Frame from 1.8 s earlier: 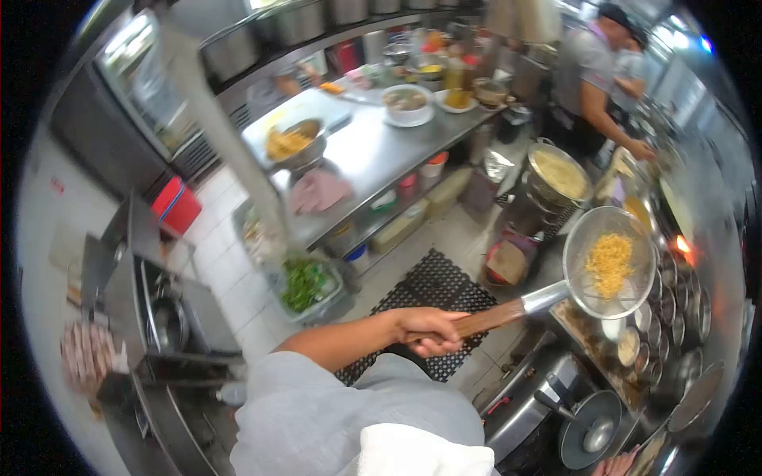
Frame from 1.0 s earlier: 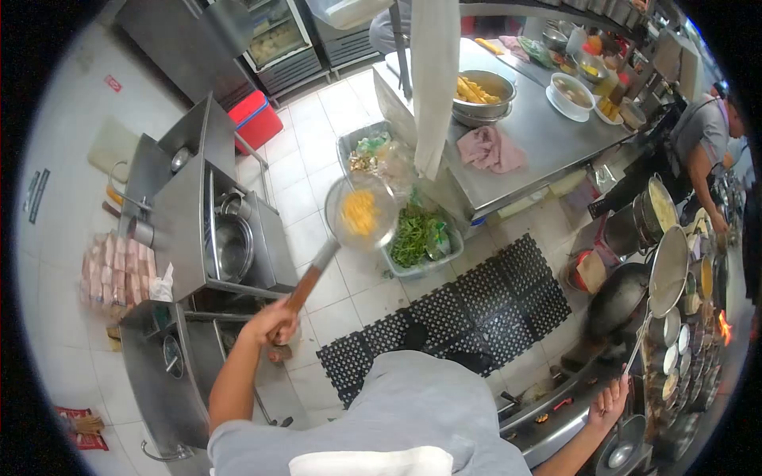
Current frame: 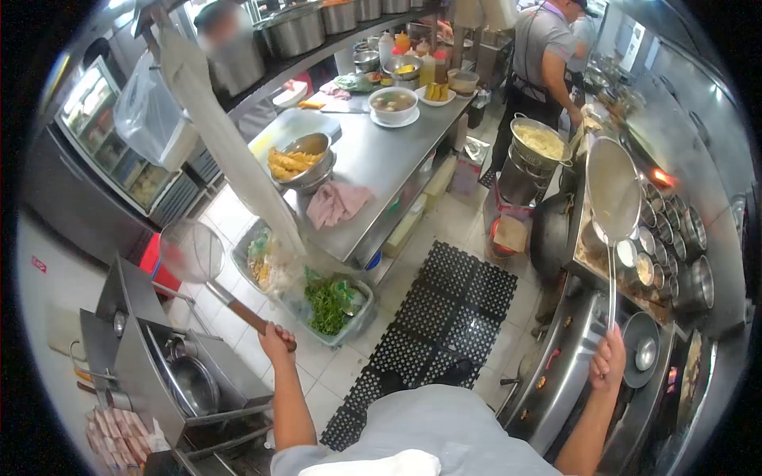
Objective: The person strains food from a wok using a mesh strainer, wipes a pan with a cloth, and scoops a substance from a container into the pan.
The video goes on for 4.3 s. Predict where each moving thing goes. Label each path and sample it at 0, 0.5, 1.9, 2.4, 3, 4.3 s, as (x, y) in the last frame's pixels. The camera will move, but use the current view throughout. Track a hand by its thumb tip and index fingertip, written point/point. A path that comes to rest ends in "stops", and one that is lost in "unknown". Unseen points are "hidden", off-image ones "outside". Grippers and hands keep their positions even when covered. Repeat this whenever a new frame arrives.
mesh strainer with wooden handle: (195, 257) (323, 187) (736, 304) (728, 323) (731, 327) (731, 308)
mesh strainer with metal handle: (613, 194) (688, 197) hidden (713, 379) (711, 354) (713, 368)
left hand: (270, 319)/(270, 324) (417, 360)/(407, 361) (709, 294)/(705, 292) (700, 317)/(696, 318) (704, 314)/(700, 311) (708, 302)/(705, 302)
right hand: (613, 329)/(610, 316) (669, 297)/(668, 286) (695, 412)/(692, 416) (688, 403)/(684, 403) (691, 379)/(692, 380) (690, 394)/(690, 398)

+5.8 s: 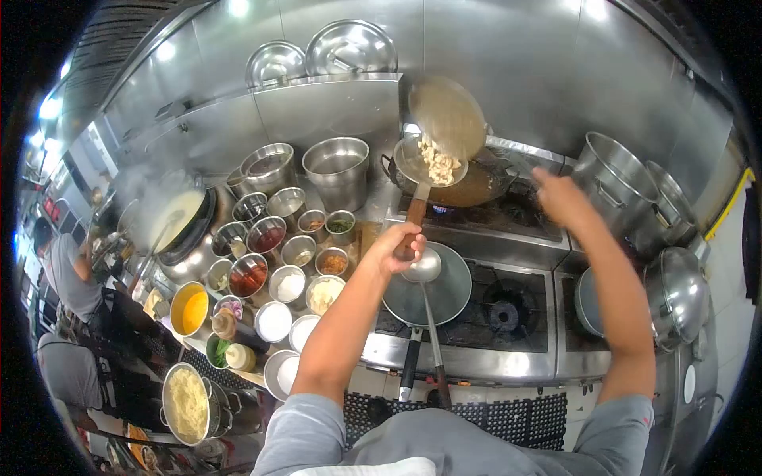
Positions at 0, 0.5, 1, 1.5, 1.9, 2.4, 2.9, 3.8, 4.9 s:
mesh strainer with wooden handle: (427, 169) (417, 168) (409, 170) (403, 171) (406, 166) (399, 159) (404, 159) (407, 145) (430, 167)
mesh strainer with metal handle: (450, 120) (433, 142) (416, 146) (420, 140) (416, 141) (429, 127) (430, 126) (493, 147) (446, 129)
pale fried meat pieces: (437, 162) (425, 165) (415, 166) (409, 168) (409, 166) (406, 160) (414, 164) (442, 175) (445, 162)
left hand: (419, 224)/(416, 228) (416, 225)/(411, 230) (409, 218)/(406, 221) (403, 220)/(399, 221) (403, 221)/(400, 221) (397, 218)/(395, 221) (398, 222)/(395, 222) (395, 215)/(387, 210) (420, 209)/(417, 211)
right hand: (544, 188)/(536, 170) (516, 202)/(508, 186) (512, 180)/(497, 166) (519, 169)/(506, 157) (509, 175)/(498, 164) (518, 170)/(509, 158) (528, 170)/(518, 160) (541, 197)/(543, 193) (492, 196)/(496, 186)

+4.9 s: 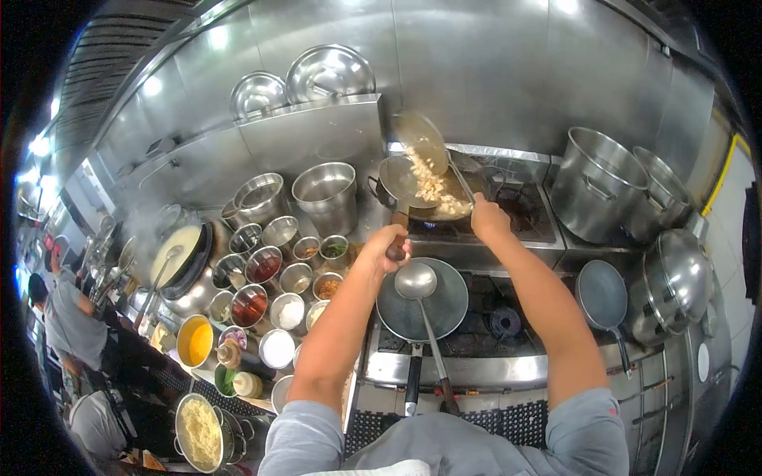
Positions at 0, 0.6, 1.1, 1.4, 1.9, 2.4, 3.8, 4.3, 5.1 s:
mesh strainer with wooden handle: (411, 187) (395, 186) (392, 181) (384, 188) (384, 188) (379, 183) (383, 183) (383, 176) (384, 167)
mesh strainer with metal handle: (424, 146) (404, 163) (406, 163) (400, 174) (398, 173) (398, 173) (405, 169) (418, 151) (439, 137)
pale fried meat pieces: (426, 180) (401, 186) (403, 177) (393, 185) (395, 188) (388, 188) (396, 187) (400, 178) (423, 188)
left hand: (406, 229)/(403, 231) (390, 241)/(388, 241) (389, 238)/(386, 239) (386, 246)/(383, 246) (386, 246)/(384, 246) (381, 246)/(379, 244) (381, 248)/(379, 248) (384, 245)/(380, 242) (382, 238)/(378, 237)
right hand: (476, 208)/(479, 197) (493, 200)/(488, 193) (493, 193)/(486, 184) (488, 218)/(477, 204) (488, 208)/(481, 197) (498, 200)/(485, 187) (498, 194)/(488, 184) (512, 191)/(507, 176) (517, 201)/(519, 190)

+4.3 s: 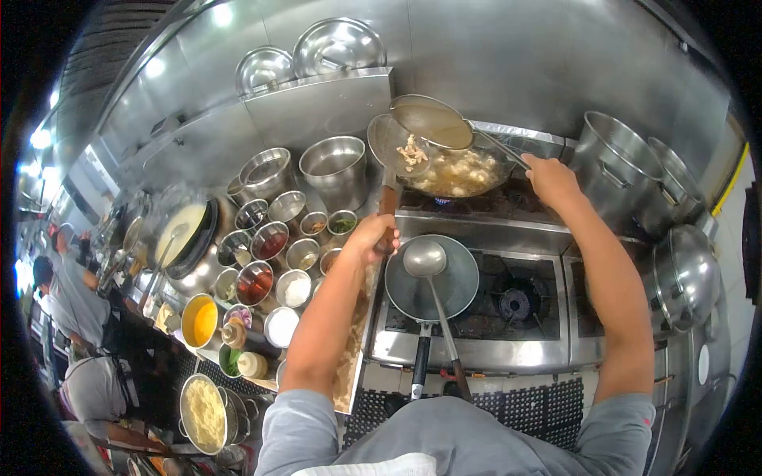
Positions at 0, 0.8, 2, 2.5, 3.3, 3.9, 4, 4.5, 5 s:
mesh strainer with wooden handle: (396, 149) (394, 140) (336, 128) (303, 138) (330, 139) (326, 153) stops
mesh strainer with metal handle: (433, 124) (455, 110) (489, 125) (488, 132) (489, 132) (479, 148) (475, 150) (448, 162) (434, 168)
pale fried meat pieces: (412, 152) (436, 163) (439, 170) (439, 170) (439, 170) (439, 170) (439, 170) (426, 170) (420, 168)
left hand: (396, 220)/(392, 217) (394, 214)/(390, 212) (322, 200)/(326, 197) (304, 208)/(301, 207) (334, 214)/(332, 215) (307, 207)/(324, 208) (301, 211)/(320, 211) (291, 217)/(296, 211) (302, 322)/(313, 313)
right hand: (531, 170)/(526, 154) (536, 181)/(537, 170) (545, 180)/(546, 176) (542, 185)/(546, 181) (541, 185)/(544, 178) (529, 194)/(528, 188) (525, 193)/(525, 187) (509, 195)/(508, 191) (501, 201)/(501, 195)

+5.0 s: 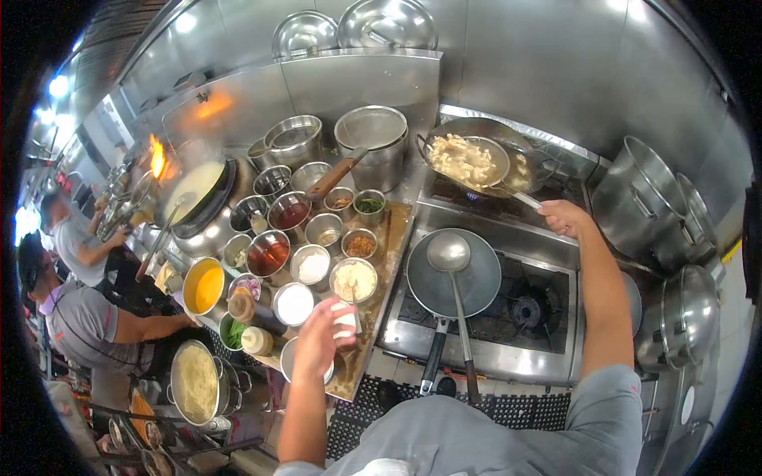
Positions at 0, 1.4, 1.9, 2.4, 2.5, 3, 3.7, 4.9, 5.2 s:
mesh strainer with metal handle: (479, 163) (538, 134) (522, 155) (493, 167) (489, 166) (486, 145) (503, 137) (510, 163) (483, 167)
left hand: (327, 306)/(338, 297) (394, 370)/(393, 362) (382, 381)/(378, 371) (370, 380)/(364, 366) (374, 380)/(369, 368) (378, 380)/(375, 372) (396, 377)/(393, 367) (388, 384)/(384, 372) (385, 382)/(380, 371)
right hand: (541, 208)/(540, 203) (588, 191)/(591, 185) (574, 210)/(574, 206) (551, 210)/(550, 206) (547, 210)/(547, 209) (556, 200)/(552, 198) (585, 207)/(583, 195) (561, 212)/(563, 204) (543, 210)/(542, 207)

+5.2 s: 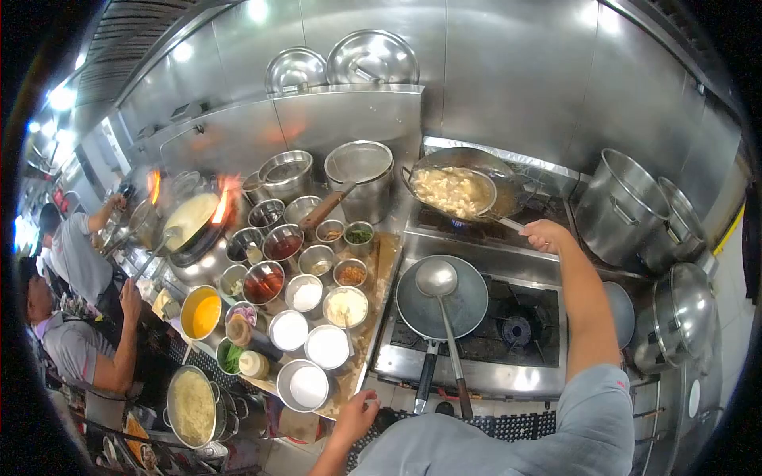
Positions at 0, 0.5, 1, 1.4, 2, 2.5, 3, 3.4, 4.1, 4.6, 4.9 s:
mesh strainer with metal handle: (463, 194) (470, 193) (507, 171) (491, 163) (510, 156) (504, 172) (474, 185) (470, 175) (483, 158) (463, 131) (365, 107)
pale fried meat pieces: (450, 190) (459, 190) (491, 179) (468, 193) (468, 193) (468, 193) (453, 189) (451, 189) (443, 192) stops
left hand: (378, 400)/(373, 390) (383, 400)/(379, 392) (393, 399)/(388, 389) (395, 398)/(390, 389) (392, 396)/(387, 387) (388, 397)/(383, 388) (387, 397)/(382, 388) (390, 399)/(385, 389) (392, 397)/(389, 389) (379, 401)/(375, 391) (370, 404)/(365, 395)
right hand: (522, 230)/(522, 227) (532, 231)/(537, 232) (562, 217)/(562, 217) (552, 213)/(556, 210) (564, 203)/(568, 199) (555, 225)/(557, 225) (534, 226)/(535, 226) (539, 219)/(538, 220) (552, 219)/(554, 221) (536, 202)/(537, 198) (440, 178)/(445, 173)

